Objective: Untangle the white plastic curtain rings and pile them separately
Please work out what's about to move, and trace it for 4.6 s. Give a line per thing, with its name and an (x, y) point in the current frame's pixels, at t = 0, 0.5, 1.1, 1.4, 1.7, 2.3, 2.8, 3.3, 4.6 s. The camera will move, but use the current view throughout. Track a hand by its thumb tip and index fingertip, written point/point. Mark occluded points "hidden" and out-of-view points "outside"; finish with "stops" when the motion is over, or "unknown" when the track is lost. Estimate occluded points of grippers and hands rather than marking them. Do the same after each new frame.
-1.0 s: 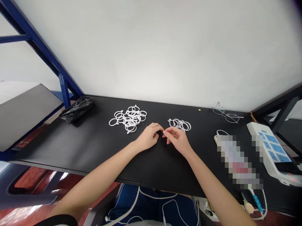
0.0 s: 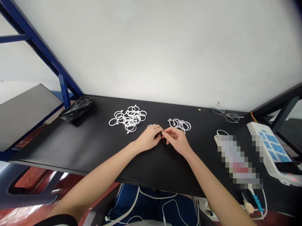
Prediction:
left hand: (161, 134)/(164, 137) (159, 134)/(163, 138) (161, 134)/(163, 138) (161, 135)/(163, 138) (161, 134)/(163, 138) (161, 134)/(164, 137) (156, 133)/(165, 133) (158, 133)/(163, 133) (150, 126)/(155, 126)
right hand: (162, 133)/(163, 135) (161, 134)/(162, 136) (161, 134)/(162, 136) (161, 134)/(162, 136) (161, 134)/(162, 136) (161, 134)/(163, 136) (162, 133)/(163, 135) (171, 127)/(171, 128) (171, 130)/(169, 129)

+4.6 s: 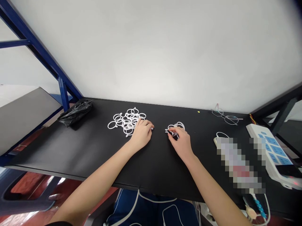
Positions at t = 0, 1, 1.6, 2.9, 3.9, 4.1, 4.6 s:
white plastic curtain ring: (171, 129) (170, 125) (160, 141) (160, 138) (158, 140) (159, 140) (155, 132)
left hand: (149, 129)/(154, 129) (165, 139)/(166, 122) (169, 145)/(168, 135) (162, 133)/(156, 142) (160, 129)/(156, 143) (160, 129)/(156, 143) (159, 127)/(154, 140)
right hand: (170, 133)/(168, 132) (171, 130)/(175, 126) (163, 136)/(161, 140) (160, 139)/(159, 144) (161, 138)/(162, 146) (161, 137)/(162, 144) (167, 133)/(167, 126)

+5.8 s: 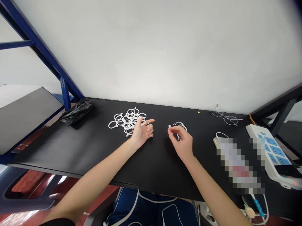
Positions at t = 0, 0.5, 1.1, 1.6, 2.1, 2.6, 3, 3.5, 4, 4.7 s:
white plastic curtain ring: (143, 122) (142, 126) (142, 131) stops
white plastic curtain ring: (173, 129) (167, 131) (164, 133) (163, 134) (163, 135) (163, 135) (163, 135) (165, 141) (162, 133) (163, 134)
left hand: (143, 117)/(153, 121) (144, 114)/(155, 122) (169, 141)/(164, 125) (170, 142)/(168, 130) (170, 140)/(167, 134) (170, 139)/(168, 134) (170, 139)/(167, 135) (171, 146)/(167, 140) (167, 136)/(165, 134) (168, 138)/(169, 138)

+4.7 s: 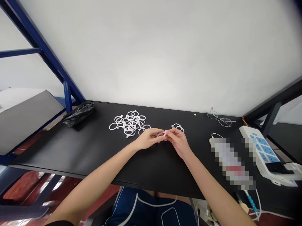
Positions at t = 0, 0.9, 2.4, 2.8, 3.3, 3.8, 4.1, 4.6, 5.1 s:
white plastic curtain ring: (162, 134) (163, 135) (153, 128) (150, 126) (150, 126) (146, 124) hidden hidden hidden
white plastic curtain ring: (178, 128) (178, 128) (179, 129) (174, 131) (176, 131) (176, 132) stops
left hand: (166, 137)/(167, 138) (166, 136)/(170, 140) (155, 124)/(159, 126) (151, 123)/(155, 123) (152, 125)/(155, 124) (145, 122)/(156, 123) (144, 123)/(154, 121) (141, 121)/(150, 118) (148, 124)/(154, 120)
right hand: (167, 131)/(168, 134) (166, 132)/(166, 135) (174, 129)/(176, 125) (172, 132)/(171, 128) (174, 131)/(172, 129) (177, 126)/(177, 126) (179, 125)/(180, 127) (177, 126)/(179, 126) (177, 126)/(177, 124)

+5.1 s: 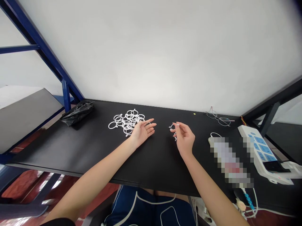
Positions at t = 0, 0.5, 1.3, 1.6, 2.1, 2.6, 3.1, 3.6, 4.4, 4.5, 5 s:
white plastic curtain ring: (176, 133) (167, 136) (164, 134) stops
left hand: (147, 123)/(154, 119) (164, 133)/(165, 131) (166, 140)/(166, 134) (167, 139)/(167, 134) (166, 139)/(167, 136) (166, 139)/(167, 137) (165, 138)/(167, 137) (166, 136)/(167, 136) (166, 137)/(167, 135) (166, 140)/(167, 135) (166, 141)/(166, 135)
right hand: (176, 125)/(176, 123) (167, 130)/(165, 130) (164, 131)/(164, 133) (165, 130)/(164, 133) (165, 131)/(164, 134) (165, 130)/(164, 135) (165, 131)/(164, 134) (163, 132)/(163, 133) (164, 132)/(163, 132) (163, 133)/(163, 132) (162, 134)/(163, 132)

